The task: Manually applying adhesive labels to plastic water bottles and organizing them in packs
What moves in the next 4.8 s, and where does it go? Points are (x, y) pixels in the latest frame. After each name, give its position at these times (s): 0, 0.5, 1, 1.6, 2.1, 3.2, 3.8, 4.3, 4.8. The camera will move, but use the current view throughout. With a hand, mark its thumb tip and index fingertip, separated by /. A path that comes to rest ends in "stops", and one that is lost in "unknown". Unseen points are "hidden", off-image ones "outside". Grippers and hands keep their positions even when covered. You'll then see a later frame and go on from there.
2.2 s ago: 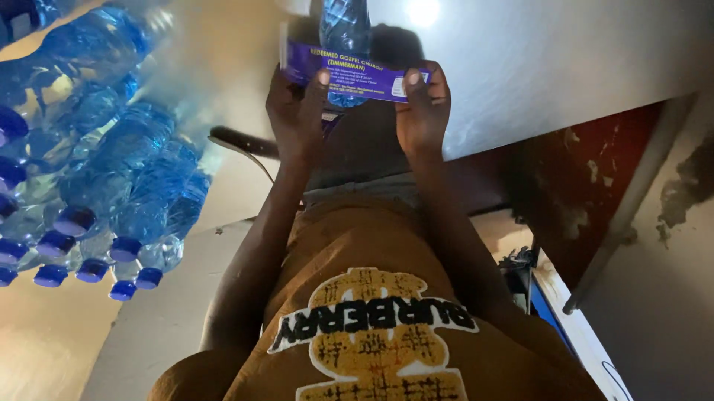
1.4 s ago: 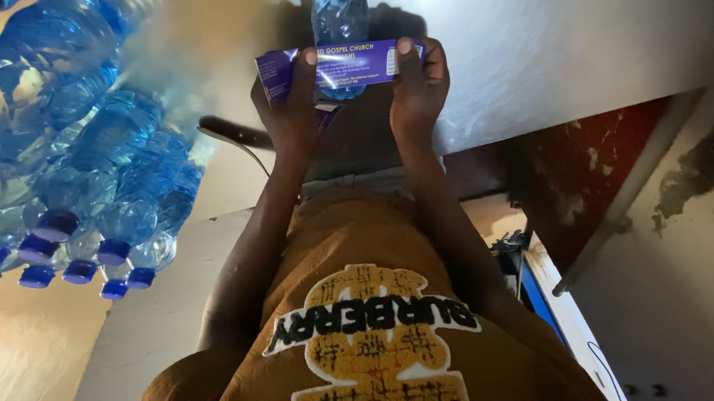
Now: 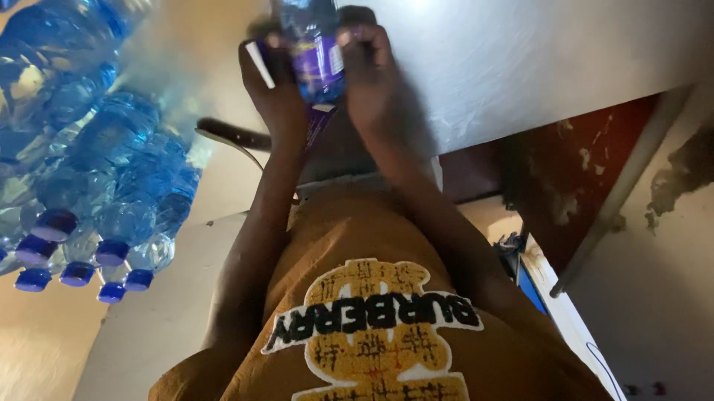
clear blue-capped water bottle: (309, 28) (262, 50) (252, 62) outside outside outside outside hidden hidden
purple adhesive label: (315, 62) (272, 71) (286, 71) (318, 268) (375, 312) outside hidden hidden hidden
purple adhesive label: hidden hidden hidden hidden hidden (311, 163) (311, 163) (308, 162) (380, 207)
left hand: (274, 48)/(269, 42) (296, 79)/(291, 73) (257, 58)/(243, 50) (334, 265)/(303, 203) (377, 299)/(380, 239) (263, 150)/(272, 136) (281, 134)/(285, 118) (280, 142)/(285, 125) (380, 138)/(385, 104)
right hand: (348, 36)/(344, 39) (290, 89)/(277, 57) outside (474, 248)/(407, 266) (626, 256)/(482, 376) outside (397, 55)/(408, 44) (346, 123)/(338, 116) (418, 169)/(415, 154)

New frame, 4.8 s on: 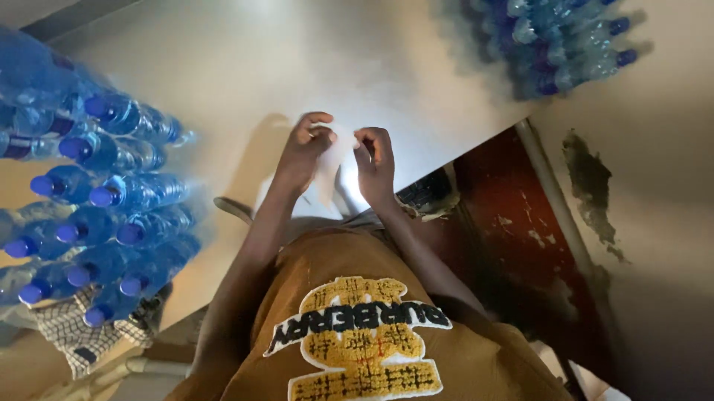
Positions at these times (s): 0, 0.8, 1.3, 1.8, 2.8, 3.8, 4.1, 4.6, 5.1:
clear blue-capped water bottle: hidden hidden hidden hidden hidden (148, 95) (234, 97) (254, 98) (254, 98)
purple adhesive label: (340, 167) (350, 160) (314, 108) (448, 184) (226, 68) (321, 157) (285, 127) (277, 148) (280, 135)
left hand: (333, 138)/(331, 121) (352, 135)/(343, 135) (301, 107)/(290, 111) (427, 182)/(423, 163) (258, 129)/(252, 125) (162, 83)/(125, 90) (244, 114)/(227, 122) (289, 153)/(269, 154) (268, 135)/(268, 146)
right hand: (358, 141)/(354, 135) (360, 140)/(360, 145) (575, 192)/(582, 194) (465, 189)/(463, 187) (410, 207)/(415, 201) (357, 140)/(361, 143) (313, 122)/(327, 128) (317, 129)/(312, 132) (314, 120)/(311, 131)

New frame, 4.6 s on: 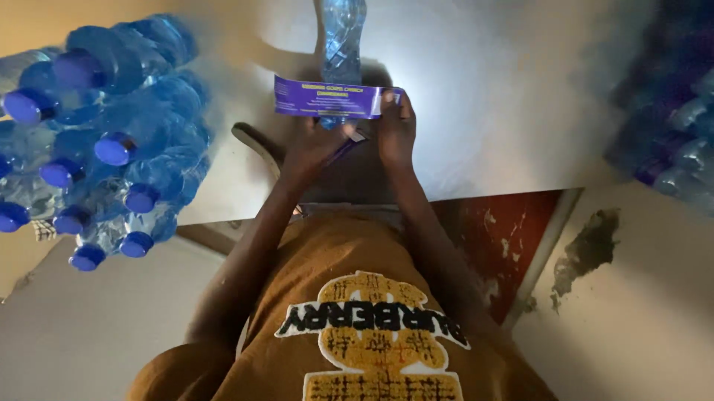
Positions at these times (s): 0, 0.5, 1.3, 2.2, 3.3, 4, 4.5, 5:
clear blue-capped water bottle: (343, 47) (343, 47) (343, 47) (343, 47) (290, 78) (313, 75) (404, 158) (480, 190)
purple adhesive label: (335, 99) (350, 104) (350, 106) (348, 106) (296, 117) (304, 115) (346, 170) (404, 208)
left hand: (348, 123)/(323, 106) (336, 94)/(328, 106) (328, 93)/(326, 106) (326, 97)/(323, 112) (293, 107)/(304, 97) (303, 104)/(289, 98) (368, 192)/(338, 163) (407, 185)/(413, 159)
right hand: (391, 94)/(383, 93) (397, 94)/(386, 103) (397, 94)/(386, 102) (397, 92)/(388, 104) (313, 100)/(308, 93) (349, 20)/(306, 31) (504, 65)/(417, 62) (494, 160)/(461, 123)

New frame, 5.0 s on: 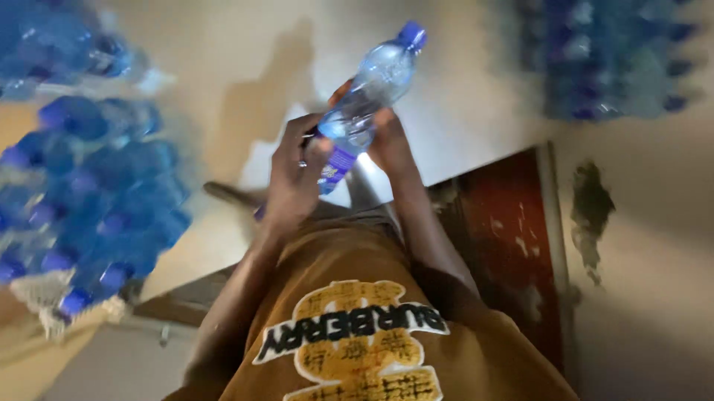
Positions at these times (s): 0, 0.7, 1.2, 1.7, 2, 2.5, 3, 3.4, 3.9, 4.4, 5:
clear blue-capped water bottle: (366, 102) (597, 98) hidden hidden hidden hidden hidden hidden hidden hidden hidden
purple adhesive label: (337, 165) (540, 94) hidden hidden hidden hidden hidden hidden hidden hidden hidden
purple adhesive label: hidden (296, 188) (296, 188) (293, 182) (327, 191) (351, 152) (363, 115) (622, 252) (425, 196) (424, 149) (414, 162)
left hand: (325, 138)/(323, 117) (258, 141)/(262, 136) (252, 139)/(254, 132) (277, 134)/(278, 127) (344, 148)/(355, 127) (354, 138)/(345, 129) (350, 106)/(347, 108) (418, 219)/(415, 211) (440, 211)/(442, 208) (402, 166)/(405, 168) (417, 184)/(418, 184)
right hand: (390, 97)/(351, 79) (577, 88)/(588, 94) (335, 147)/(343, 126) (324, 169)/(315, 154) (351, 165)/(347, 164) (364, 143)/(364, 148) (466, 166)/(467, 171) (620, 270)/(626, 267) (464, 209)/(450, 199) (441, 204)/(449, 193) (429, 201)/(442, 170)

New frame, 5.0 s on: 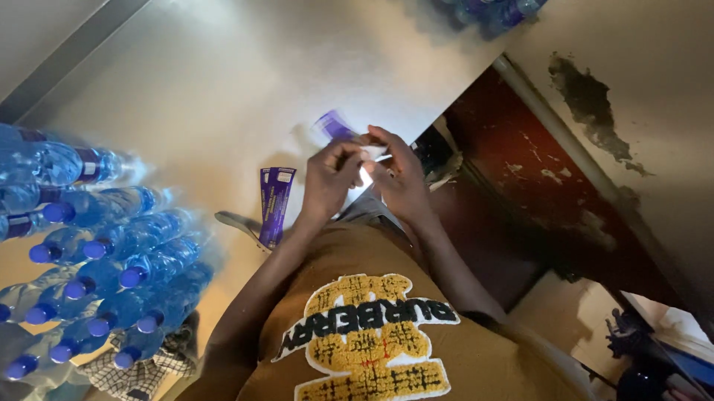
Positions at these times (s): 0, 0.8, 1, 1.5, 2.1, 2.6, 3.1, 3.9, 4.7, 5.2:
clear blue-capped water bottle: hidden hidden hidden (178, 292) (224, 248) (219, 122) (221, 130) (221, 130) (221, 130) (230, 144)
purple adhesive label: (338, 131) (182, 113) (198, 117) (294, 144) (284, 152) (258, 125) (240, 140) (235, 146) (232, 148) (239, 158)
left hand: (358, 151)/(361, 151) (176, 144)/(175, 148) (263, 166)/(243, 158) (223, 260)/(199, 269) (242, 235)/(209, 249) (246, 133)/(217, 138) (224, 157)/(230, 156) (225, 160)/(230, 167) (221, 162)/(234, 171) (234, 172)/(240, 176)
right hand: (371, 159)/(373, 129) (419, 198)/(426, 189) (365, 161)/(357, 151) (323, 136)/(321, 125) (317, 124)/(319, 124) (276, 113)/(282, 113) (272, 135)/(279, 138) (278, 129)/(282, 133) (273, 127)/(283, 132) (265, 137)/(274, 142)

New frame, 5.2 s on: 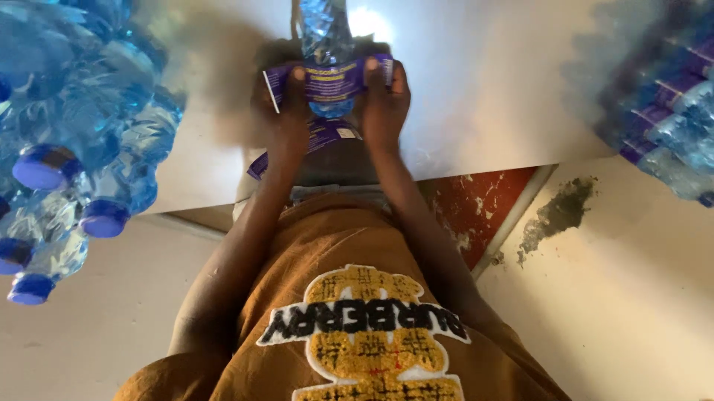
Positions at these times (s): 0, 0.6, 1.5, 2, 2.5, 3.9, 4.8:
clear blue-capped water bottle: (326, 33) (266, 21) (263, 65) (352, 304) outside (664, 184) (663, 212)
purple adhesive label: (328, 81) (312, 108) (263, 192) outside outside (631, 167) (626, 194)
purple adhesive label: (319, 136) (319, 136) (319, 136) (319, 136) (319, 136) (319, 136) (300, 157)
left hand: (297, 72)/(295, 69) (242, 62)/(256, 35) (244, 67)/(237, 67) (335, 179)/(289, 134) (376, 275)/(383, 251) (304, 139)/(277, 107) (263, 129)/(251, 90)
right hand: (372, 63)/(369, 63) (303, 48)/(290, 42) (282, 5)/outside (473, 50)/(327, 41) (567, 242)/(510, 251) (640, 139)/(640, 156) (323, 103)/(330, 104)

